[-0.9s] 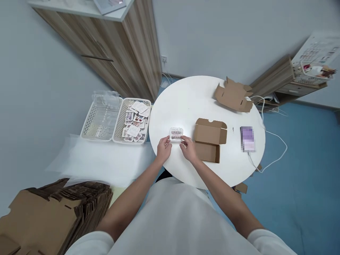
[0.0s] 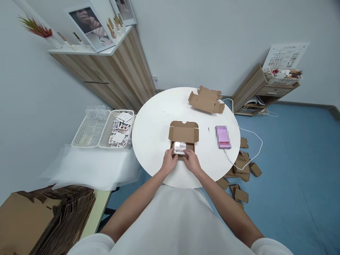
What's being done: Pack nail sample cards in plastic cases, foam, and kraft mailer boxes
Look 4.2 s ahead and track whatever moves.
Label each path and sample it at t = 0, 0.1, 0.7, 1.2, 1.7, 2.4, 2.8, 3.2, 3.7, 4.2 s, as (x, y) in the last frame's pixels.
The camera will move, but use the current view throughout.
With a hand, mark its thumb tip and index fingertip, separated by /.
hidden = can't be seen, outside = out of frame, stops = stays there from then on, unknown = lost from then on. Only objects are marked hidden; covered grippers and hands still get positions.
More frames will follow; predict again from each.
small clear plastic case with nail sample card: (180, 148) (175, 147) (143, 137) (141, 132) stops
folded kraft mailer box: (183, 138) (183, 138) (183, 138) (183, 138) (186, 143) (183, 144) (182, 144) (180, 144) (175, 143) (175, 139)
left hand: (176, 156)/(175, 149) (172, 153)/(170, 148) (139, 142)/(137, 138) (139, 141)/(137, 135) (167, 153)/(165, 146) (170, 155)/(171, 151) (169, 155)/(170, 152) (168, 155)/(168, 152) (159, 154)/(157, 151) (117, 169)/(113, 165)
right hand: (185, 158)/(182, 150) (181, 158)/(179, 149) (147, 145)/(145, 137) (141, 142)/(142, 133) (190, 152)/(198, 149) (194, 153)/(195, 152) (193, 153)/(194, 152) (191, 152)/(192, 151) (178, 150)/(187, 143) (122, 159)/(122, 152)

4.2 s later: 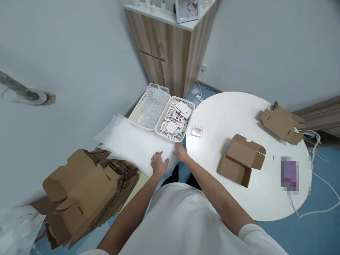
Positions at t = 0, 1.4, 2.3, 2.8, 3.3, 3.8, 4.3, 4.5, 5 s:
small clear plastic case with nail sample card: (197, 130) (197, 130) (197, 130) (197, 130) (197, 130) (197, 130) (197, 130) (199, 131) (207, 152)
white foam wrapping sheet: (138, 145) (209, 166) (207, 171) (219, 131) (206, 137) (208, 143) (207, 138) (210, 137) (209, 140)
left hand: (167, 159)/(162, 153) (190, 158)/(188, 159) (185, 150)/(181, 145) (227, 104)/(213, 92) (206, 158)/(206, 149) (207, 159)/(211, 147) (206, 142)/(213, 130) (196, 135)/(202, 124) (203, 158)/(211, 147)
right hand: (174, 152)/(174, 144) (253, 172)/(253, 172) (260, 188)/(260, 188) (222, 178)/(225, 173) (209, 177)/(214, 166) (219, 179)/(219, 170) (210, 157)/(216, 150) (212, 147)/(217, 140) (206, 172)/(210, 163)

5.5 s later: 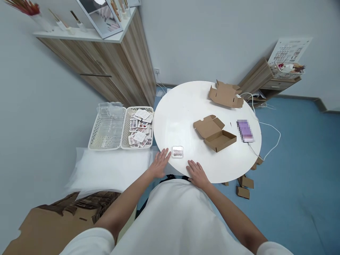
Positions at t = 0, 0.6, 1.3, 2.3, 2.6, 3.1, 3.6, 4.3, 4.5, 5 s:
white foam wrapping sheet: (179, 136) (179, 144) (177, 149) (180, 151) (180, 153) (180, 155) (181, 155) (181, 152) (180, 149) (180, 152)
left hand: (166, 171)/(171, 154) (166, 164)/(169, 163) (173, 168)/(176, 153) (175, 161)/(177, 151) (176, 167)/(181, 157) (177, 156)/(177, 157) (178, 167)/(181, 157) (177, 158)/(177, 159) (172, 151)/(172, 148) (176, 162)/(178, 152)
right hand: (189, 179)/(186, 168) (191, 163)/(190, 164) (179, 166)/(178, 160) (188, 159)/(187, 155) (186, 167)/(183, 160) (187, 155)/(187, 157) (185, 165)/(184, 157) (185, 158)/(186, 158) (189, 147)/(188, 147) (185, 162)/(182, 153)

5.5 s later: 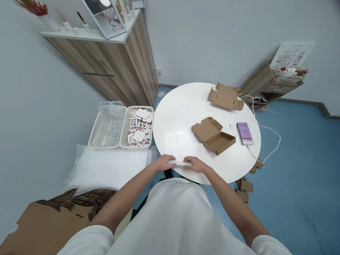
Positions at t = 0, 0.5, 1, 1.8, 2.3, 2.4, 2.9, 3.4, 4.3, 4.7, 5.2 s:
white foam wrapping sheet: (180, 160) (183, 154) (179, 153) (173, 153) (177, 149) (177, 150) (176, 149) (172, 157) (174, 154) (199, 149) (253, 141)
left hand: (175, 165)/(176, 161) (175, 158)/(176, 151) (175, 165)/(180, 156) (167, 157)/(165, 156) (180, 164)/(179, 158) (180, 167)/(179, 159) (174, 161)/(177, 154) (171, 167)/(176, 158) (174, 156)/(177, 155) (186, 154)/(191, 150) (217, 153)/(217, 150)
right hand: (185, 168)/(184, 164) (193, 156)/(199, 149) (189, 155)/(190, 155) (179, 158)/(178, 155) (177, 155)/(176, 155) (176, 154)/(178, 155) (180, 158)/(178, 152) (178, 169)/(175, 159) (182, 152)/(179, 152) (198, 152)/(195, 145) (241, 139)/(237, 133)

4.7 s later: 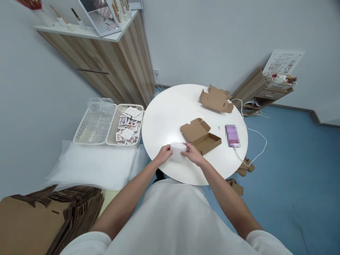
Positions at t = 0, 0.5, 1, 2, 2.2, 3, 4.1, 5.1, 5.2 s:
folded kraft mailer box: (201, 137) (198, 136) (197, 142) (197, 144) (196, 141) (193, 150) (192, 153) (189, 144) (189, 145)
white foam wrapping sheet: (178, 148) (230, 142) (210, 154) (205, 151) (205, 151) hidden hidden hidden hidden
left hand: (171, 153)/(177, 150) (203, 154)/(203, 151) (186, 163)/(192, 164) (185, 138)/(185, 138) (185, 137)/(187, 136) (183, 149)/(183, 150) (181, 159)/(182, 150) (178, 141)/(179, 135) (178, 142)/(178, 135)
right hand: (182, 152)/(180, 145) (225, 140)/(222, 135) (206, 152)/(204, 146) unknown

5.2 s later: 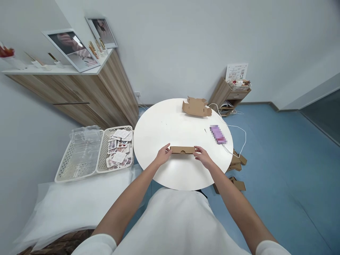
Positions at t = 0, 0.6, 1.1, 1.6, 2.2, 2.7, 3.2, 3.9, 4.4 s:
folded kraft mailer box: (182, 150) (190, 155) (196, 157) (249, 168) (260, 170) hidden hidden hidden hidden
left hand: (171, 150)/(171, 144) (180, 162)/(178, 157) (187, 164)/(184, 157) (240, 174)/(236, 164) (246, 170)/(241, 161) (202, 167)/(199, 160) (151, 192)/(149, 187) (123, 171)/(119, 169) (118, 160)/(117, 156)
right hand: (194, 153)/(194, 147) (200, 160)/(203, 157) (206, 163)/(206, 157) (258, 178)/(260, 175) (261, 177)/(264, 171) (217, 166)/(214, 160) (164, 186)/(161, 185) (133, 165)/(130, 164) (124, 159)/(123, 155)

